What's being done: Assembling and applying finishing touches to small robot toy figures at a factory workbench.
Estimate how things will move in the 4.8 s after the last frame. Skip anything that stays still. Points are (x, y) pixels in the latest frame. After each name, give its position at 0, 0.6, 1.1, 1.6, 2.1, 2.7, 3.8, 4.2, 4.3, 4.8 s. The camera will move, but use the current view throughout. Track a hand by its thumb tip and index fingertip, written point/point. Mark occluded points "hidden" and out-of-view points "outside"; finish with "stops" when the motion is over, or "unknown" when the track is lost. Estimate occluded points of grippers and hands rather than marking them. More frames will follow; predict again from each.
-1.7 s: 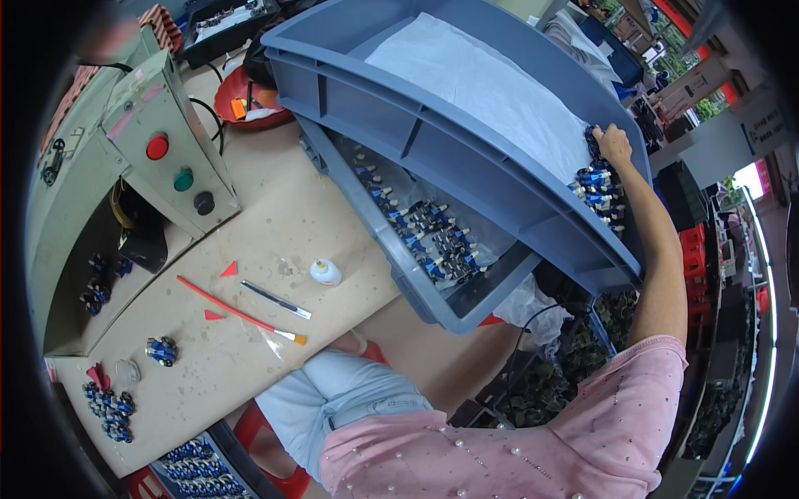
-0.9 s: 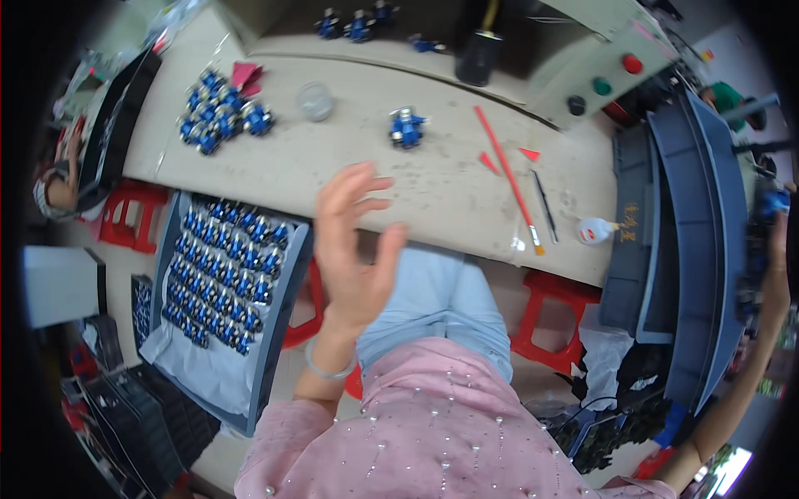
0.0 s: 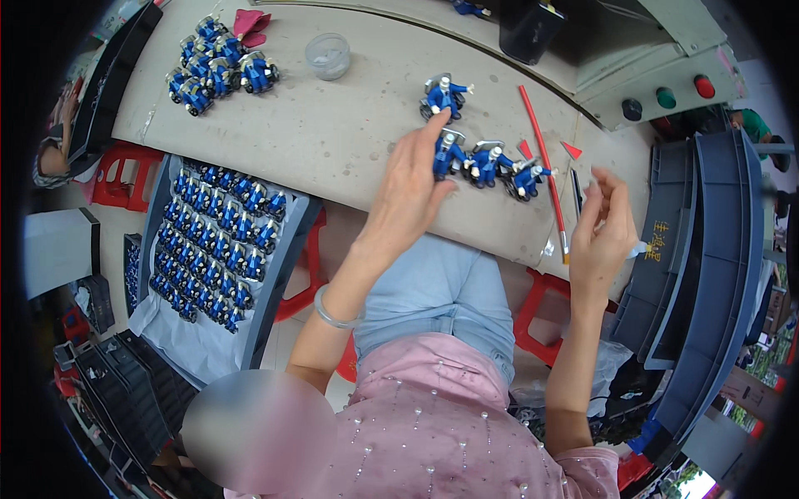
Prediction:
red-handled paintbrush: (549, 175) (539, 160) (609, 307) (582, 311) (536, 309) (543, 308) (600, 314) (610, 287) (611, 299) (613, 285)
blue-suited wheelchair toy figure: (447, 155) (450, 250) (467, 269) (463, 278) (473, 285) (477, 282) (471, 274) (474, 277) (473, 277) (460, 272)
left hand: (450, 183)/(443, 115) (481, 286)/(450, 214) (484, 298)/(468, 234) (478, 295)/(469, 243) (491, 317)/(478, 254) (493, 325)/(478, 247) (486, 311)/(470, 242) (487, 317)/(470, 247) (482, 310)/(466, 248) (484, 313)/(457, 241)
right hand: (586, 188)/(598, 176) (556, 217)/(563, 204) (558, 287)/(569, 276) (506, 284)/(512, 275) (498, 280)/(513, 274) (502, 278)/(520, 272) (559, 308)/(540, 297) (549, 309)/(534, 309) (598, 296)/(563, 289) (555, 269)/(551, 269)

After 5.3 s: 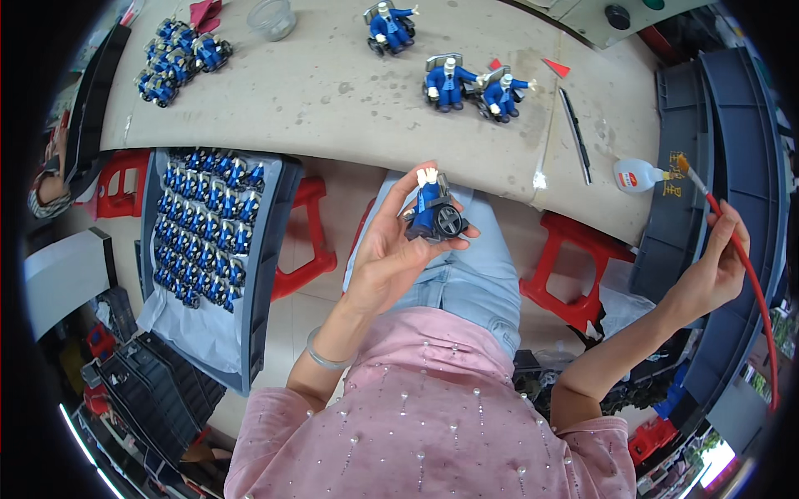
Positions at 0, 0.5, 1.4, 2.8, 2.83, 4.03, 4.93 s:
red-handled paintbrush: (750, 269) outside outside (578, 200) (577, 198) (563, 225) (472, 214)
blue-suited wheelchair toy figure: (434, 208) (373, 193) (322, 188) (390, 208) (390, 207) (400, 181) (378, 218)
left hand: (430, 244)/(430, 170) (367, 231)/(368, 145) (284, 196)/(335, 162) (346, 211)/(403, 174) (346, 210)/(404, 175) (363, 181)/(386, 158) (361, 226)/(362, 196)
right hand: (733, 215)/(728, 204) outside outside (593, 190)/(551, 185) (593, 189)/(552, 185) (541, 214)/(516, 197) (415, 209)/(441, 193)

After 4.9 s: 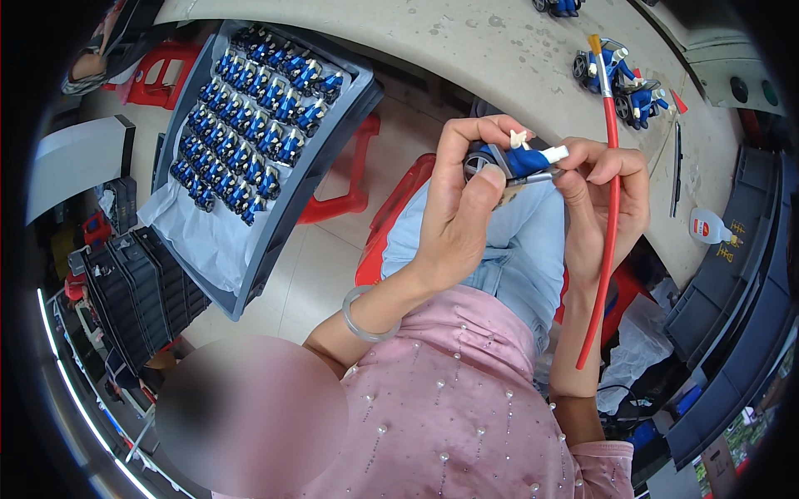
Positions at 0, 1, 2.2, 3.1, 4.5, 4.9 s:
red-handled paintbrush: (614, 200) (630, 226) (596, 253) (682, 269) (599, 238) (597, 234)
blue-suited wheelchair toy figure: (513, 163) (517, 182) (515, 189) (508, 176) (524, 185) (517, 182)
left hand: (493, 164)/(502, 132) (529, 227)/(513, 145) (505, 203)/(507, 162) (523, 219)/(504, 145) (532, 222)/(510, 144) (529, 224)/(495, 141)
right hand: (554, 170)/(590, 165) (583, 185)/(611, 200) (539, 209)/(577, 206) (679, 270)/(639, 210) (567, 196)/(576, 187) (558, 196)/(573, 183)

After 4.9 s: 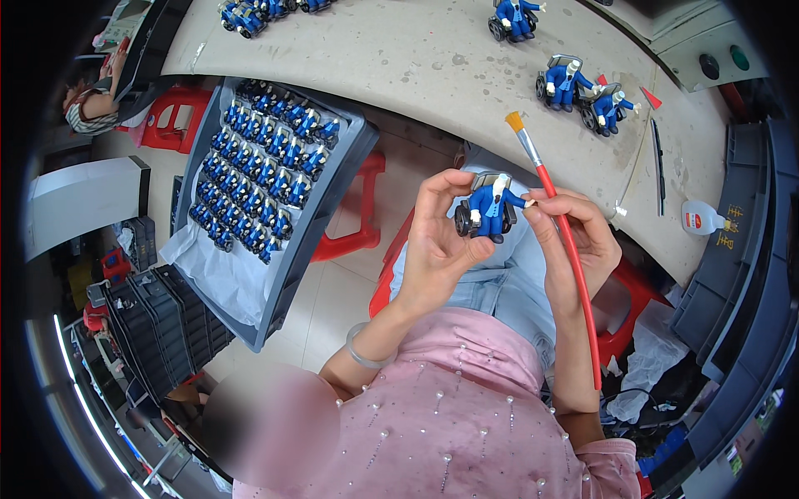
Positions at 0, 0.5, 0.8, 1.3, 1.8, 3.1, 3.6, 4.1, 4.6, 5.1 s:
red-handled paintbrush: (571, 246) (569, 241) (605, 239) (577, 232) (544, 213) (479, 222) (483, 204) (569, 189) (547, 180) (551, 186)
blue-suited wheelchair toy figure: (489, 208) (490, 207) (473, 202) (473, 205) (483, 211) (428, 227) (255, 242) stops
left hand: (502, 245)/(467, 173) (504, 244)/(468, 173) (496, 238)/(451, 174) (493, 237)/(451, 179) (495, 256)/(454, 182) (436, 259)/(373, 213) (250, 259)/(233, 247) (244, 252)/(227, 243) (245, 256)/(228, 247) (215, 231)/(203, 231)
right hand: (530, 215)/(542, 201) (530, 208)/(538, 195) (571, 212)/(567, 193) (534, 208)/(540, 184) (492, 196)/(495, 168) (405, 200)/(399, 194) (434, 193)/(421, 154) (535, 189)/(531, 147) (517, 179)/(504, 143) (518, 184)/(511, 148)

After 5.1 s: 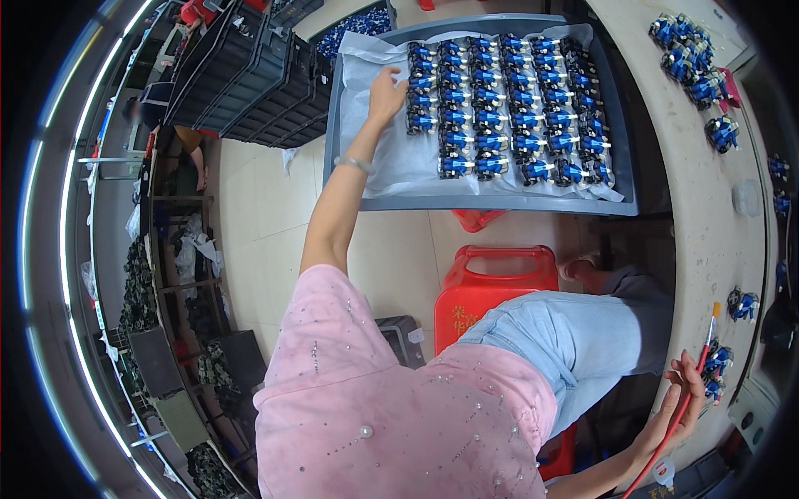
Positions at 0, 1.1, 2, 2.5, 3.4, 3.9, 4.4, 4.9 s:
red-handled paintbrush: (684, 403) (682, 408) (678, 404) (683, 445) (644, 490) (666, 482) (653, 481) (661, 474)
blue-suited wheelchair toy figure: (718, 358) (718, 358) (718, 358) (718, 358) (715, 352) (675, 373) (651, 368) (648, 376)
left hand: (414, 84)/(402, 70) (412, 79)/(402, 77) (409, 62)/(394, 60) (416, 49)/(417, 41) (693, 360)/(731, 350) (651, 395)/(697, 358) (628, 388)/(672, 354) (626, 393)/(669, 361)
right hand: (680, 388)/(690, 365) (679, 391)/(687, 371) (678, 384)/(683, 367) (681, 434)/(689, 418) (654, 481)/(663, 462) (677, 448)/(684, 435) (660, 437)/(664, 429) (663, 440)/(667, 434)

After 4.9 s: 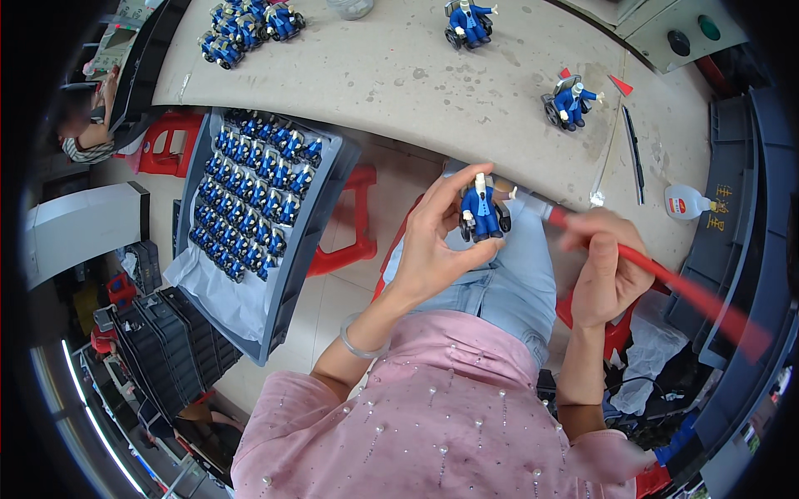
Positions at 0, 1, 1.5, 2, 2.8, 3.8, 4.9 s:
red-handled paintbrush: (634, 257) (581, 251) (620, 263) (638, 267) (565, 258) (557, 266) (641, 250)
blue-suited wheelchair toy figure: (483, 208) (497, 228) (480, 225) (483, 223) (488, 227) (477, 233) (483, 200)
left hand: (492, 243)/(484, 169) (498, 242)/(503, 197) (445, 194)/(504, 202) (453, 196)/(493, 197) (506, 263)/(479, 189) (483, 252)/(477, 191) (495, 246)/(481, 190)
right hand: (570, 233)/(565, 223) (539, 223)/(548, 219) (611, 262)/(580, 213) (603, 262)/(576, 253) (522, 228)/(536, 220) (513, 239)/(530, 245) (584, 230)/(560, 211)

